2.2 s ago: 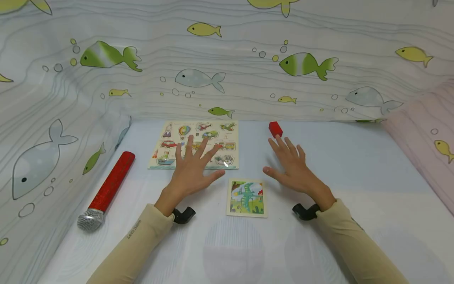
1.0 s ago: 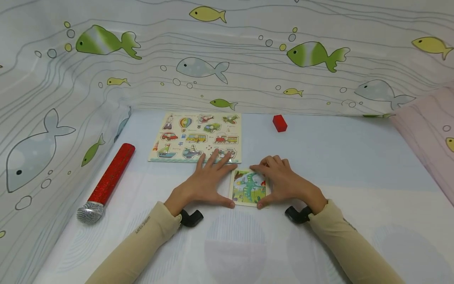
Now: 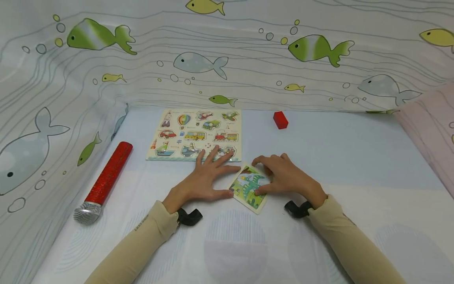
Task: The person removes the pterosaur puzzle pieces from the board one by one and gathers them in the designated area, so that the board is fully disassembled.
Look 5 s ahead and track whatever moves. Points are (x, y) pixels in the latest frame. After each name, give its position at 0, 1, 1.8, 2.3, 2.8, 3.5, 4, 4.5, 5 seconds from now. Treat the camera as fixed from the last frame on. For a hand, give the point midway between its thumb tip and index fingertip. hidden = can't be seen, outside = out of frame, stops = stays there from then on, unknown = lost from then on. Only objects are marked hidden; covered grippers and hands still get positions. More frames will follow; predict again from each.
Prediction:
green and brown jigsaw piece: (248, 172) (248, 172) (248, 172) (248, 172) (248, 172) (251, 174) (252, 174) (251, 174) (263, 158)
left hand: (232, 181) (235, 184) (238, 190) unknown
right hand: (249, 181) (245, 179) (245, 179) (245, 179) (245, 178) (245, 176) (245, 173) (245, 171) (261, 156)

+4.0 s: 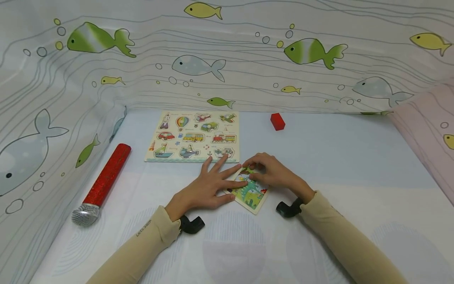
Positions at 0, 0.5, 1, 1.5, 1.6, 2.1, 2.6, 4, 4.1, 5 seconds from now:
green and brown jigsaw piece: (248, 172) (247, 172) (259, 157) (277, 149) (277, 149) (278, 149) (282, 141) stops
right hand: (243, 173) (243, 171) (258, 156) (274, 147) (274, 146) (275, 151) (278, 143) (262, 153) (256, 161) (248, 181)

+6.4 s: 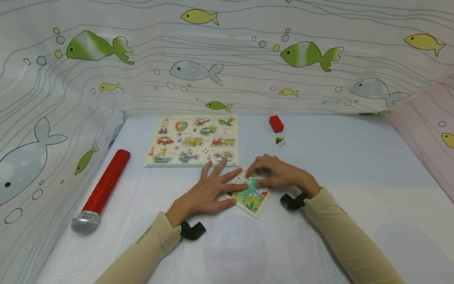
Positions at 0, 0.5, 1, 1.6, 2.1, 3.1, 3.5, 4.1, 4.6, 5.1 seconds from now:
teal and light blue jigsaw piece: (255, 181) (255, 181) (255, 181) (255, 181) (255, 181) (254, 180) (255, 181) (255, 180) (268, 168) (296, 149)
right hand: (248, 183) (249, 183) (248, 183) (251, 183) (250, 182) (250, 182) (250, 184) (249, 183) (262, 170) (290, 151)

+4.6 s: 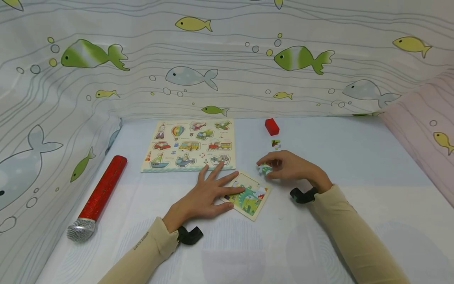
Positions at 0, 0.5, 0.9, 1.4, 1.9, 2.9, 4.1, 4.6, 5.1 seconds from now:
teal and light blue jigsaw piece: (264, 170) (291, 151) (292, 145) (293, 143) (290, 143) stops
right hand: (258, 173) (285, 153) (287, 145) (289, 143) (288, 142) (288, 140) (256, 182) stops

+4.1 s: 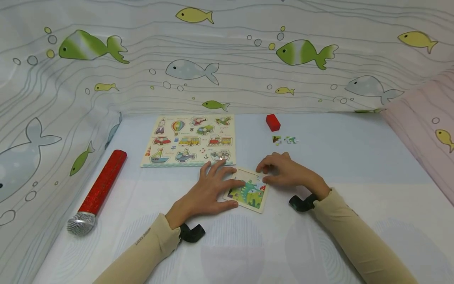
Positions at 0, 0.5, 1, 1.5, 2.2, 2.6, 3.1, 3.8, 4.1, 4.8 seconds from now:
pale blue and white jigsaw piece: (260, 181) (260, 181) (260, 181) (260, 181) (260, 181) (260, 181) (258, 175) (259, 176) (260, 177) (274, 163)
right hand: (257, 178) (255, 178) (255, 176) (255, 185) (252, 185) (252, 186) (251, 181) (252, 179) (253, 179) (267, 162)

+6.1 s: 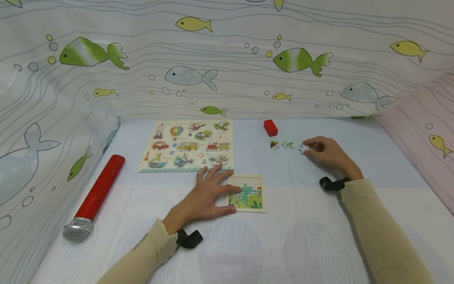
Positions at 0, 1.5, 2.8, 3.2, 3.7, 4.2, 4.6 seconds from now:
left hand: (234, 201) (234, 201) (235, 200) (232, 196) (231, 188) stops
right hand: (301, 148) (299, 145) (241, 183) (235, 190) stops

